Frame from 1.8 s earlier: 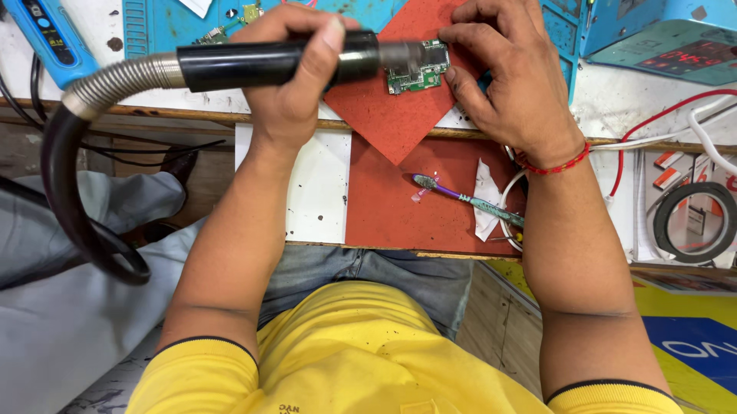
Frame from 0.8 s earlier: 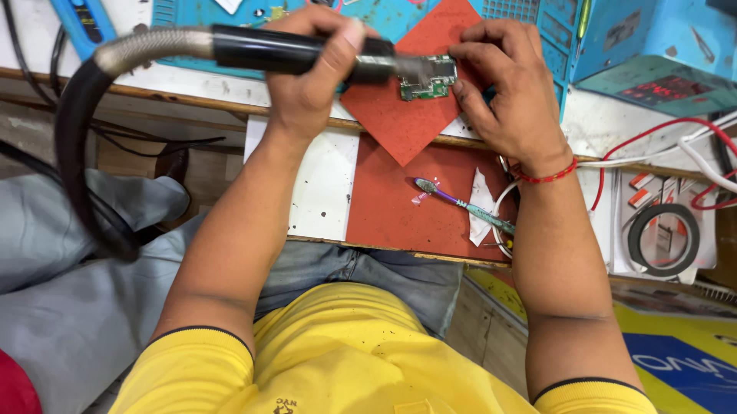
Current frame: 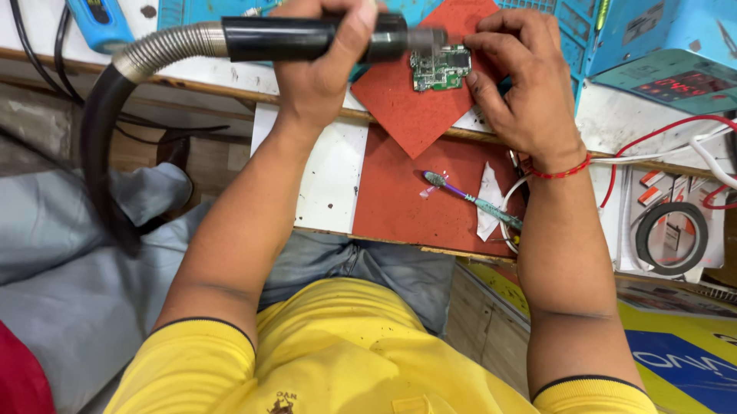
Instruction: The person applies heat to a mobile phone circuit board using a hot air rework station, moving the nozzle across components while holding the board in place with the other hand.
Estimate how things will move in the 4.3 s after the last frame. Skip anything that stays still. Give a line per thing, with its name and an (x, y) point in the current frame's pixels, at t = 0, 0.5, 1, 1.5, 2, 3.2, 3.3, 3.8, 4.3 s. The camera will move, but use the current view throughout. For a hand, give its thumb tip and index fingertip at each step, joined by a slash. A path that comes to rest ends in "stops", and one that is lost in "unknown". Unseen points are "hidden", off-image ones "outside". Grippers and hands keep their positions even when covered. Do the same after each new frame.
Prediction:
black hot air gun with hose: (313, 39) (320, 37) (335, 56) (314, 37) (313, 38) (323, 46) (318, 39) (320, 44) (333, 64)
left hand: (378, 23)/(377, 31) (376, 16)/(374, 27) (384, 29)/(384, 36) (378, 17)/(379, 22) (378, 18)/(379, 23) (379, 17)/(378, 21) (378, 17)/(377, 21) (376, 24)/(375, 27) (387, 39)/(385, 43)

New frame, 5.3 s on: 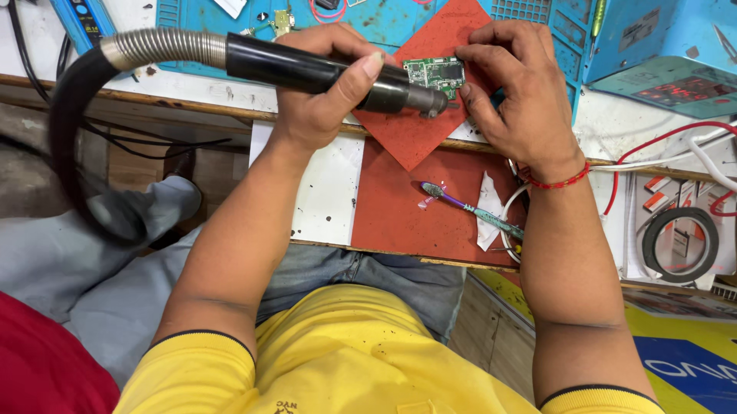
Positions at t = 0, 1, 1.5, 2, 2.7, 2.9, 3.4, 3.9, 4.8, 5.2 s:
black hot air gun with hose: (314, 74) (302, 56) (297, 57) (297, 53) (297, 54) (293, 57) (304, 66) (312, 72) (303, 67) (312, 74)
left hand: (364, 47)/(366, 53) (363, 33)/(363, 33) (357, 36)/(359, 40) (356, 36)/(356, 40) (358, 33)/(358, 38) (358, 39)/(359, 40) (364, 39)/(362, 43) (366, 44)/(364, 47) (361, 42)/(361, 44) (365, 46)/(366, 48)

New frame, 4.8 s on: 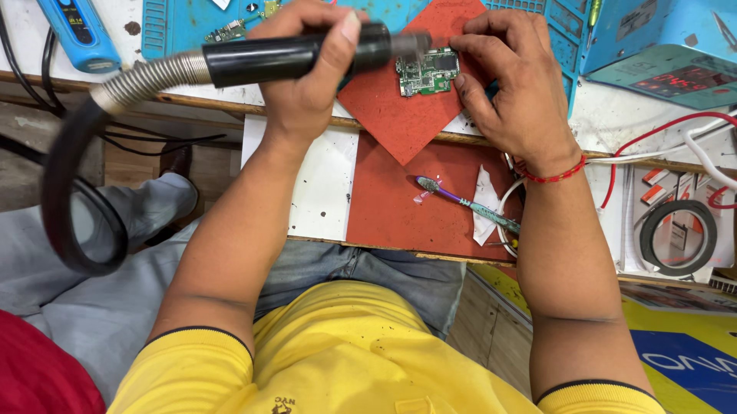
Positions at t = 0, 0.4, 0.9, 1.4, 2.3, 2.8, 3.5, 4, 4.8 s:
black hot air gun with hose: (295, 56) (304, 63) (293, 53) (289, 55) (285, 43) (297, 48) (296, 58) (289, 55) (296, 64)
left hand: (354, 29)/(354, 32) (359, 34)/(359, 36) (355, 29)/(356, 32) (352, 33)/(353, 36) (342, 17)/(346, 24) (353, 23)/(351, 20) (348, 28)/(351, 27) (345, 22)/(343, 21) (352, 34)/(354, 33)

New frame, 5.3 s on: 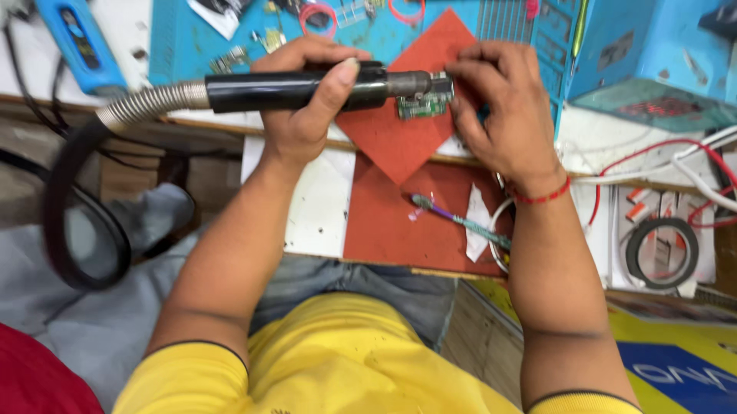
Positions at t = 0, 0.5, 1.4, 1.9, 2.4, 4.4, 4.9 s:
black hot air gun with hose: (295, 90) (294, 88) (294, 82) (285, 78) (299, 73) (270, 85) (277, 89)
left hand: (349, 69)/(352, 64) (347, 69)/(347, 66) (344, 58)/(344, 58) (341, 53)/(344, 53) (362, 60)/(361, 56) (321, 81)/(300, 69) (325, 74)/(302, 67)

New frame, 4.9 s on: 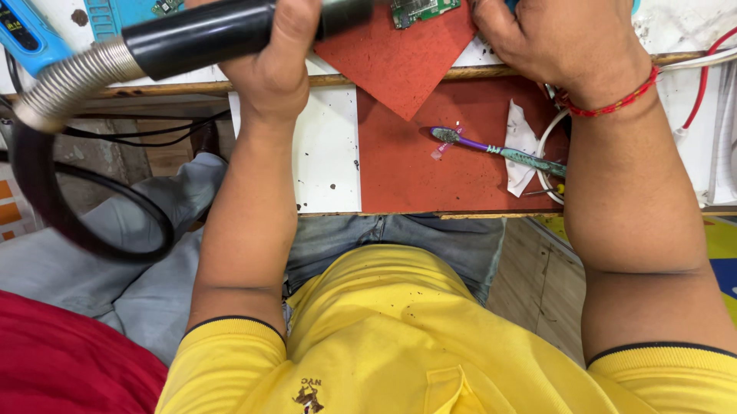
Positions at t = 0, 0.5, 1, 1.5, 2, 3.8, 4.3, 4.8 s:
black hot air gun with hose: (242, 28) (247, 17) (252, 21) (262, 24) (247, 11) (249, 16) (241, 10) (267, 26)

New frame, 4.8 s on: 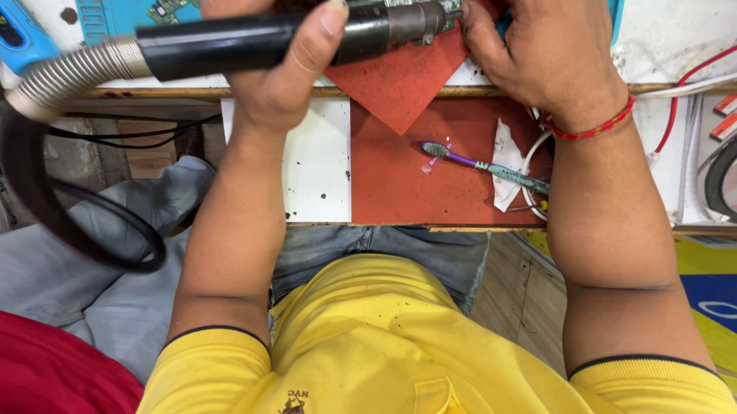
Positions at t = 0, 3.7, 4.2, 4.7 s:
black hot air gun with hose: (263, 41) (243, 24) (258, 31) (264, 44)
left hand: (319, 11)/(300, 2) outside outside outside

